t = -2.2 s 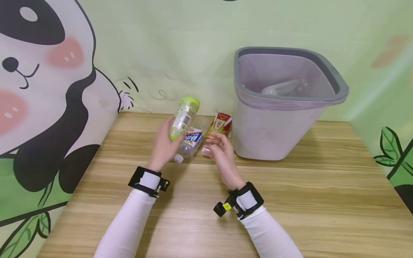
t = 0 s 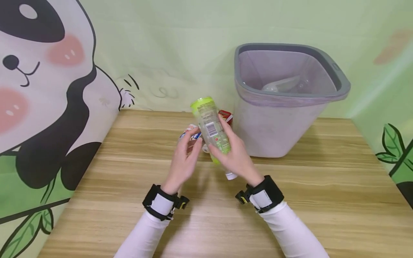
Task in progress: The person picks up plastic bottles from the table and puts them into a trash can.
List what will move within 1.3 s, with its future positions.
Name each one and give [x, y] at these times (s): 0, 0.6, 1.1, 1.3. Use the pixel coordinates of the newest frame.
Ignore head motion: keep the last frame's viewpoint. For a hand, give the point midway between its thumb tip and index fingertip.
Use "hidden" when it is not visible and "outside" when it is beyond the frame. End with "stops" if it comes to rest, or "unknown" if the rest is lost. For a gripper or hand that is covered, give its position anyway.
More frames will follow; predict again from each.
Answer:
green-labelled plastic bottle: [212, 133] [206, 106] [210, 86] [215, 72]
left hand: [200, 133] [197, 131] [197, 128] [197, 124]
right hand: [212, 129] [209, 111] [211, 92] [215, 78]

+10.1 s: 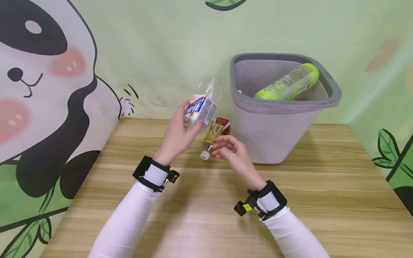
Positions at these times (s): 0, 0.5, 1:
clear bottle with blue and white label: [201, 109] [209, 77] [236, 50]
left hand: [195, 112] [203, 82] [229, 56]

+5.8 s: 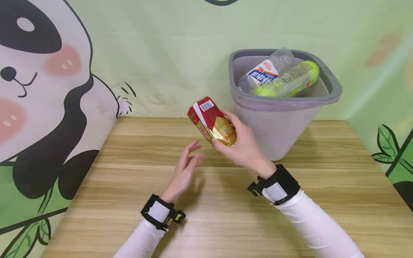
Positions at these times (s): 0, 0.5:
red and gold labelled bottle: [214, 125] [224, 85]
right hand: [214, 127] [226, 92]

